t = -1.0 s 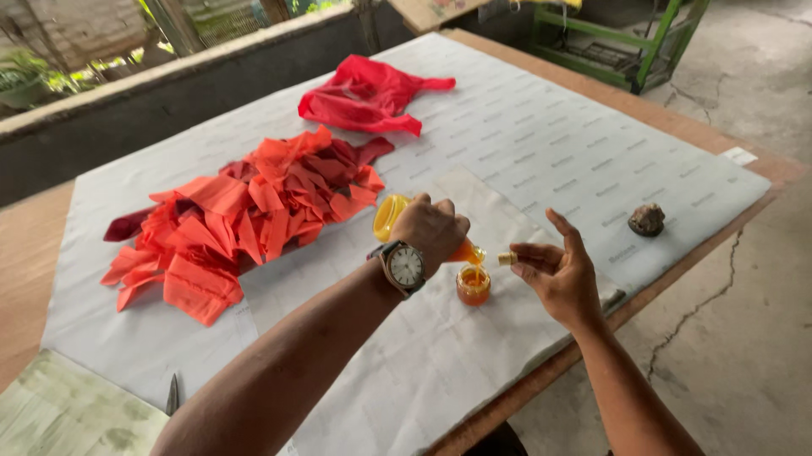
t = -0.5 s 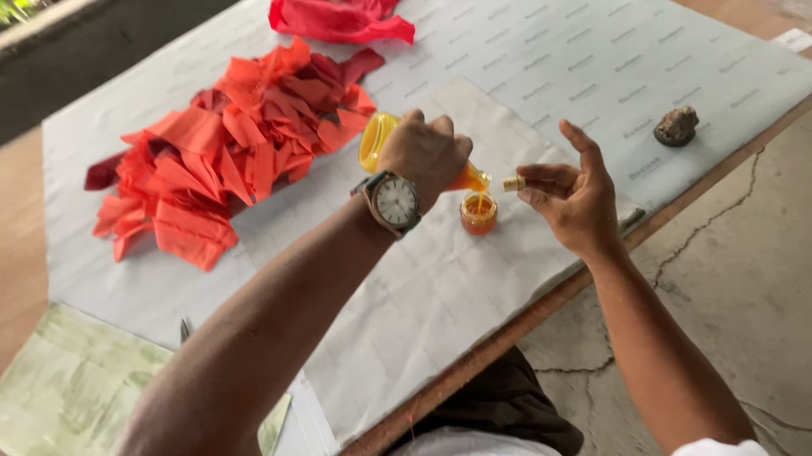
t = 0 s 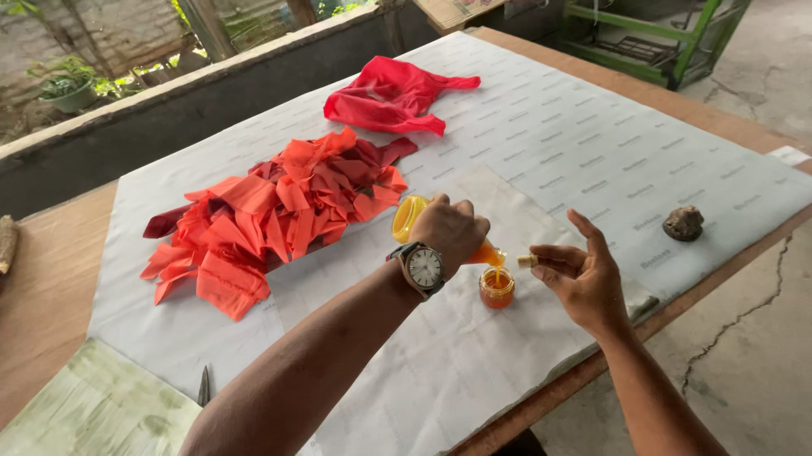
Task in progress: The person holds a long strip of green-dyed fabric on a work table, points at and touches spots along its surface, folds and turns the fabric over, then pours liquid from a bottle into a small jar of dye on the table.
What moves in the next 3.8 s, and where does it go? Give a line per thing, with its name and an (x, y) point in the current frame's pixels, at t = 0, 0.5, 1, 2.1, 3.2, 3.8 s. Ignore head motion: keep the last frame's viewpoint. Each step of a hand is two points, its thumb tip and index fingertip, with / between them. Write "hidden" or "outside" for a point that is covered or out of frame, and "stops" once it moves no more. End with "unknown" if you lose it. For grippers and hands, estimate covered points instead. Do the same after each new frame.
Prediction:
clear bottle of orange-yellow liquid: (444, 234) (448, 236) (442, 239) (449, 241) (437, 249) (444, 238)
small gold bottle cap: (527, 261) (530, 262) (531, 267) (522, 258) (504, 252) (510, 235)
left hand: (456, 250)/(465, 235) (459, 246)/(468, 235) (453, 256)/(462, 239) (452, 246)/(462, 230) (441, 252)/(455, 229) (446, 253)/(461, 214)
right hand: (537, 267)/(568, 214) (539, 267)/(571, 214) (538, 273)/(572, 218) (531, 263)/(566, 212) (507, 252)/(534, 206) (513, 247)/(559, 191)

